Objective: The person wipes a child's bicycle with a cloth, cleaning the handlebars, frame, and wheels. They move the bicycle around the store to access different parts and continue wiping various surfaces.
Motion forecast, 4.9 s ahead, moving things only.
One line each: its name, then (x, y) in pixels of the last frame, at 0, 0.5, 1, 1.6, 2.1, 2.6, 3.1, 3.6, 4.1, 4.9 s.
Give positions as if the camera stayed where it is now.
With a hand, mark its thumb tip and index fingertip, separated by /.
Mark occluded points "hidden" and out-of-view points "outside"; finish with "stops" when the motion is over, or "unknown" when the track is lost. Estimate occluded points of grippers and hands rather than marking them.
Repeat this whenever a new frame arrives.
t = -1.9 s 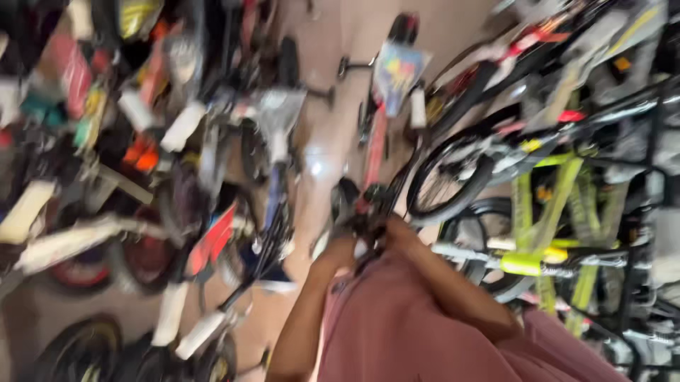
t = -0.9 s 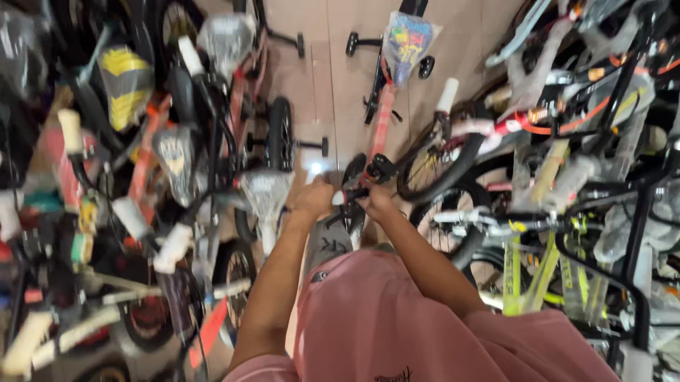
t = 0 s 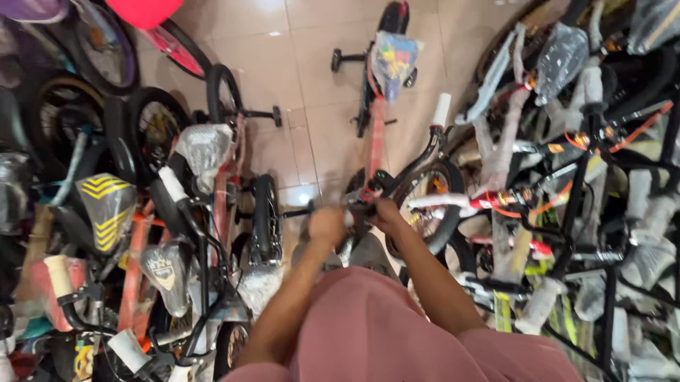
pink child's bicycle with training wheels and colorful saddle: (376, 143) (386, 135) (404, 121) (405, 121) (394, 120) (386, 109) (391, 95) (383, 61) outside outside
left hand: (346, 233)/(345, 220) (392, 239)/(380, 222) (401, 213)/(396, 197) (387, 221)/(388, 204) (388, 232)/(383, 211) (417, 217)/(404, 201) (492, 173)/(472, 165) (476, 128)/(457, 126) (454, 52)/(441, 61) outside
right hand: (366, 193)/(364, 192) (394, 194)/(395, 190) (409, 166)/(407, 165) (409, 181)/(408, 178) (402, 191)/(404, 187) (415, 171)/(412, 171) (446, 138)/(444, 120) (457, 124)/(460, 109) (439, 58)/(443, 44) outside

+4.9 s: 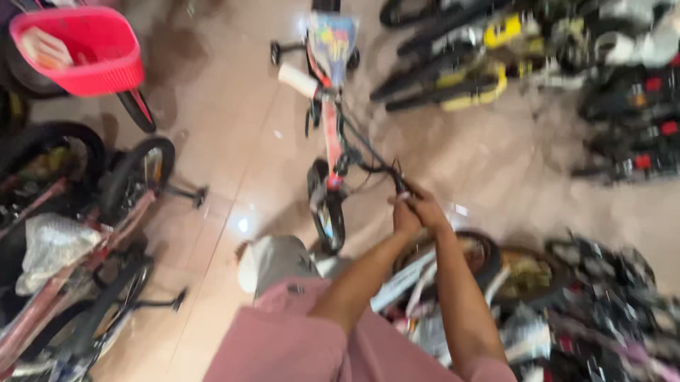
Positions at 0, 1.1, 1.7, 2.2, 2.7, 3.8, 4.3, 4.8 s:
pink child's bicycle with training wheels and colorful saddle: (331, 129) outside outside outside outside outside outside outside
left hand: (422, 192)/(414, 185) (335, 70)/(337, 73) outside outside outside outside outside outside
right hand: (403, 199)/(401, 178) (324, 55)/(345, 43) outside outside outside outside outside outside

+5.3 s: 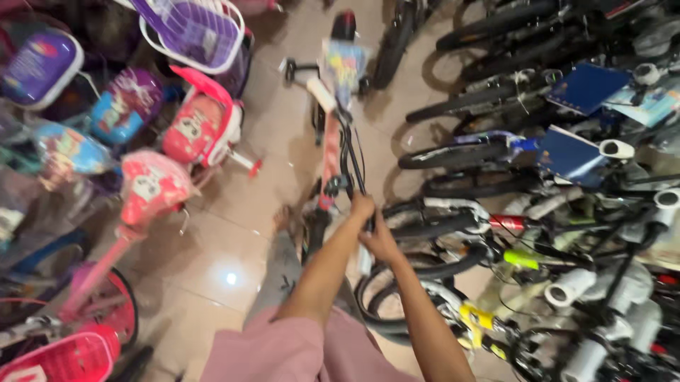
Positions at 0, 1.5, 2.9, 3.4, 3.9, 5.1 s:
pink child's bicycle with training wheels and colorful saddle: (331, 146) (338, 104) (338, 76) (340, 78) (347, 51) (360, 44)
left hand: (372, 185)/(366, 183) (386, 157)/(371, 144) (381, 155)/(369, 134) (372, 146)/(362, 126) (378, 140)/(372, 122) (384, 143)/(381, 125)
right hand: (356, 231)/(372, 199) (364, 178)/(382, 153) (355, 171)/(378, 143) (355, 159)/(373, 142) (359, 150)/(384, 132) (365, 147)/(391, 130)

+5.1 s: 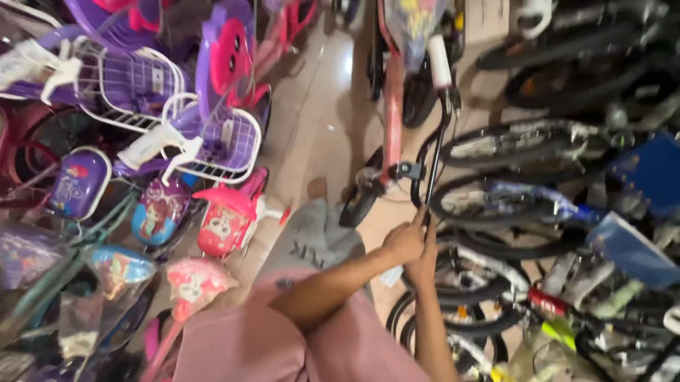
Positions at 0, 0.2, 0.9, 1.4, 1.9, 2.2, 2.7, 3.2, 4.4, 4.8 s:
pink child's bicycle with training wheels and colorful saddle: (393, 117) (397, 117) (411, 134) (417, 146) (423, 155) (415, 155) (410, 154) (390, 143) (391, 86) (385, 96)
left hand: (422, 232)/(418, 204) (426, 230)/(421, 204) (436, 247)/(433, 218) (453, 236)/(452, 210) (424, 217)/(420, 195) (357, 141)/(345, 122) (417, 48)/(390, 41) (418, 49)/(386, 43) outside (411, 2)/outside
right hand: (401, 239)/(429, 216) (406, 235)/(435, 211) (413, 247)/(443, 226) (427, 239)/(458, 219) (463, 235)/(477, 209) (456, 239)/(469, 229) (436, 274)/(449, 277) (417, 270)/(427, 269) (386, 224)/(390, 228) (385, 225)/(390, 228)

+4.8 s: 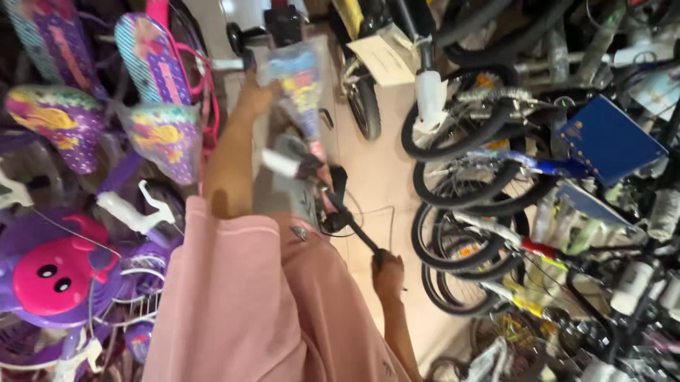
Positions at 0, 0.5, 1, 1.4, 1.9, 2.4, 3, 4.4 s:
pink child's bicycle with training wheels and colorful saddle: (317, 159) (318, 140) (319, 158) (321, 159) (325, 156) (339, 171) hidden hidden
left hand: (289, 69)/(261, 50) (302, 157)/(290, 127) (300, 161)/(296, 117) (316, 149)/(325, 110) (331, 141)/(335, 100) (363, 203)/(344, 164) (429, 322)/(440, 309) outside
right hand: (375, 257)/(380, 256) (383, 217)/(392, 202) (379, 257)/(393, 249) (351, 270)/(363, 266) (337, 265)/(358, 253) (340, 276)/(345, 256) outside/(376, 379) outside

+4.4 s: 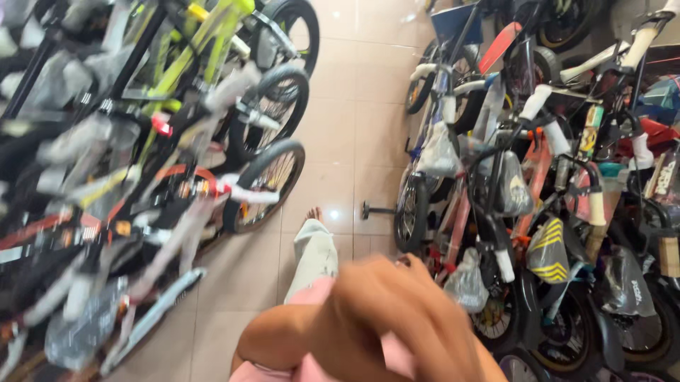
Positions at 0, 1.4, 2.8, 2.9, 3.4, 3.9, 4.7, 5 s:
left hand: (455, 336)/(458, 329) outside outside outside outside outside outside outside
right hand: (392, 263)/(394, 259) outside outside outside outside outside outside outside

